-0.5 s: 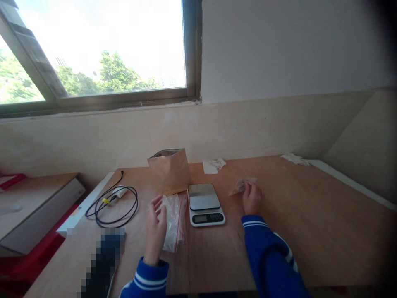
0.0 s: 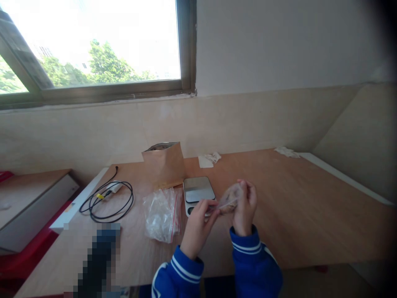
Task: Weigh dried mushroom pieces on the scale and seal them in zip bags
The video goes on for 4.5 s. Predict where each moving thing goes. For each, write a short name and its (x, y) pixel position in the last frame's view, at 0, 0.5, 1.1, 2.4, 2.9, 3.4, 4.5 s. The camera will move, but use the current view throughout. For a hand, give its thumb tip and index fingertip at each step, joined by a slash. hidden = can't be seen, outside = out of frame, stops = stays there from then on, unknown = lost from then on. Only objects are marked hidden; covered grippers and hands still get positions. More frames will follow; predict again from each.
clear zip bag: (227, 200) (193, 191) (182, 200) (171, 196) (174, 196) (175, 200) (173, 198)
tan dried mushroom pieces: hidden hidden hidden (174, 195) (174, 198) (176, 200) (179, 168)
left hand: (219, 213)/(218, 206) (200, 211)/(203, 209) (189, 208)/(190, 218) (165, 196)/(181, 197) (167, 198)/(178, 195) (165, 198)/(176, 194) (166, 200)/(171, 195)
right hand: (245, 184)/(240, 183) (201, 206)/(202, 206) (192, 214)/(194, 222) (181, 192)/(182, 198) (170, 203)/(166, 197) (166, 207)/(171, 201) (174, 174)/(177, 158)

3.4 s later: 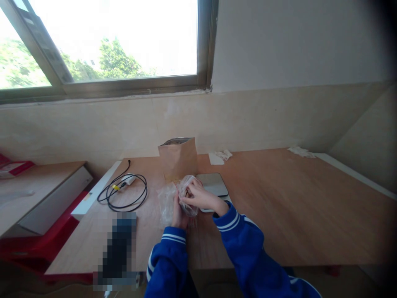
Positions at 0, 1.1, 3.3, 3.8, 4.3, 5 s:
tan dried mushroom pieces: (188, 194) (193, 162) (183, 145) (181, 151) (181, 153) hidden
dark dried mushroom piece: hidden (184, 202) hidden (183, 203) (186, 200) (190, 195)
right hand: (181, 199)/(185, 194) (191, 166)/(194, 152) (183, 149)/(179, 146) (185, 149)/(181, 151) (188, 179)/(183, 182) (189, 202)/(185, 199)

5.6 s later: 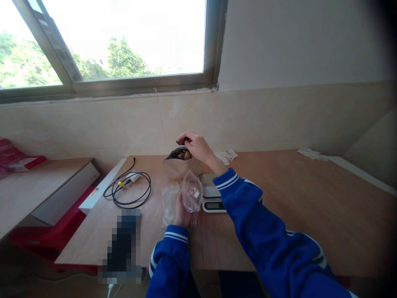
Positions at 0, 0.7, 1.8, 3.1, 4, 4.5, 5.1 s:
clear zip bag: (192, 192) (192, 193) (209, 196) (187, 192) (178, 197) (176, 204) (181, 200)
left hand: (185, 191)/(189, 191) (185, 191)/(189, 192) (197, 190)/(201, 189) (185, 174)/(185, 179) (164, 162)/(164, 165) unknown
right hand: (187, 141)/(179, 143) (190, 143)/(185, 143) (216, 179)/(216, 177) (205, 173)/(203, 174) (191, 179)/(188, 178) (179, 196)/(177, 187) (172, 200)/(174, 190)

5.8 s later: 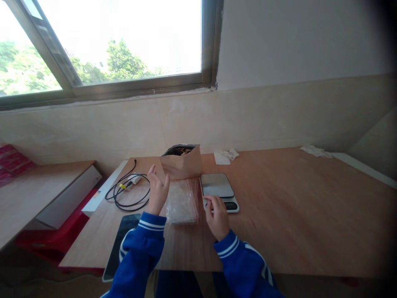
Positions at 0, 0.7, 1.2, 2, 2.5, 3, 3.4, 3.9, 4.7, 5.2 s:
handful of brown dried mushroom pieces: hidden hidden hidden hidden hidden hidden hidden hidden (180, 143) (216, 174)
left hand: (169, 175)/(156, 165) (184, 201)/(180, 191) (189, 205)/(188, 197) (189, 141)/(189, 143) (187, 144)/(186, 145) (192, 137)/(192, 136) (197, 144)/(197, 145) (188, 149)/(192, 147) (185, 146)/(185, 142) (209, 173)/(205, 167)
right hand: (209, 203)/(202, 199) (230, 210)/(224, 208) (242, 203)/(233, 196) (253, 193)/(247, 191) (252, 193)/(247, 191) (252, 193)/(247, 191) (252, 193)/(247, 191) (252, 193)/(247, 191) (251, 192)/(245, 192) (247, 192)/(240, 188)

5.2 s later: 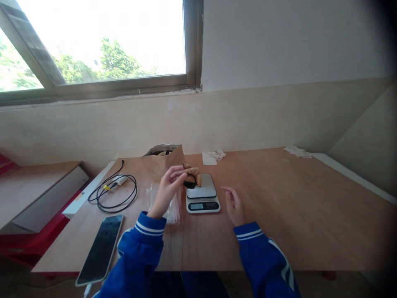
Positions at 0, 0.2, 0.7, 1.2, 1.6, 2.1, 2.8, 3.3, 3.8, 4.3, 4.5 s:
clear zip bag: (163, 203) (163, 203) (163, 203) (163, 203) (163, 203) (163, 203) (163, 203) (163, 202) (167, 197) (178, 200) (181, 198)
handful of brown dried mushroom pieces: (193, 175) (203, 188) (200, 185) (195, 182) stops
dark round dried mushroom cap: (189, 184) (203, 198) (204, 192) (207, 187) (205, 185) stops
left hand: (187, 174)/(185, 169) (199, 188)/(196, 184) (198, 183)/(198, 182) (194, 180)/(194, 183) (192, 181)/(188, 178) (194, 184)/(192, 182) (168, 200)/(171, 195) (162, 201)/(163, 199) (171, 198)/(172, 192) (176, 199)/(177, 191) (166, 195)/(170, 189)
right hand: (227, 192)/(222, 188) (210, 194)/(210, 182) (205, 186)/(207, 177) (205, 174)/(209, 168) (200, 179)/(203, 173) (214, 180)/(212, 177) (220, 188)/(215, 183) (224, 190)/(218, 183) (204, 198)/(200, 195) (194, 197)/(194, 203) (203, 189)/(203, 197)

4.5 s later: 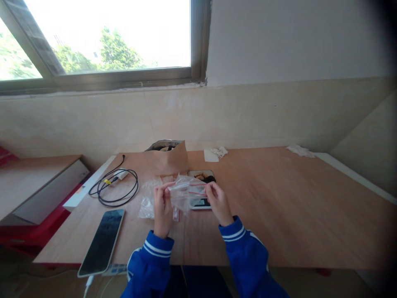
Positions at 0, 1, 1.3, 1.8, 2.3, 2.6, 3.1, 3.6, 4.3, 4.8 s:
clear zip bag: (186, 193) (184, 193) (190, 187) (185, 182) (179, 185) (178, 186) (178, 187) (178, 187) (177, 189) (176, 190)
dark round dried mushroom cap: (210, 179) (210, 179) (210, 179) (210, 179) (210, 179) (209, 181) (210, 181) (200, 172) (175, 188) (174, 189)
left hand: (169, 190)/(172, 185) (169, 196)/(173, 186) (183, 199)/(181, 179) (181, 185)/(178, 175) (174, 189)/(172, 179) (174, 190)/(171, 179) (175, 191)/(170, 178) (176, 191)/(172, 179) (176, 192)/(171, 179) (176, 196)/(170, 180)
right hand: (206, 185)/(205, 193) (201, 180)/(200, 188) (200, 174)/(200, 184) (212, 175)/(209, 173) (218, 181)/(217, 175) (213, 180)/(214, 175) (212, 180)/(213, 178) (206, 170)/(206, 169) (200, 182)/(197, 182) (202, 190)/(197, 182)

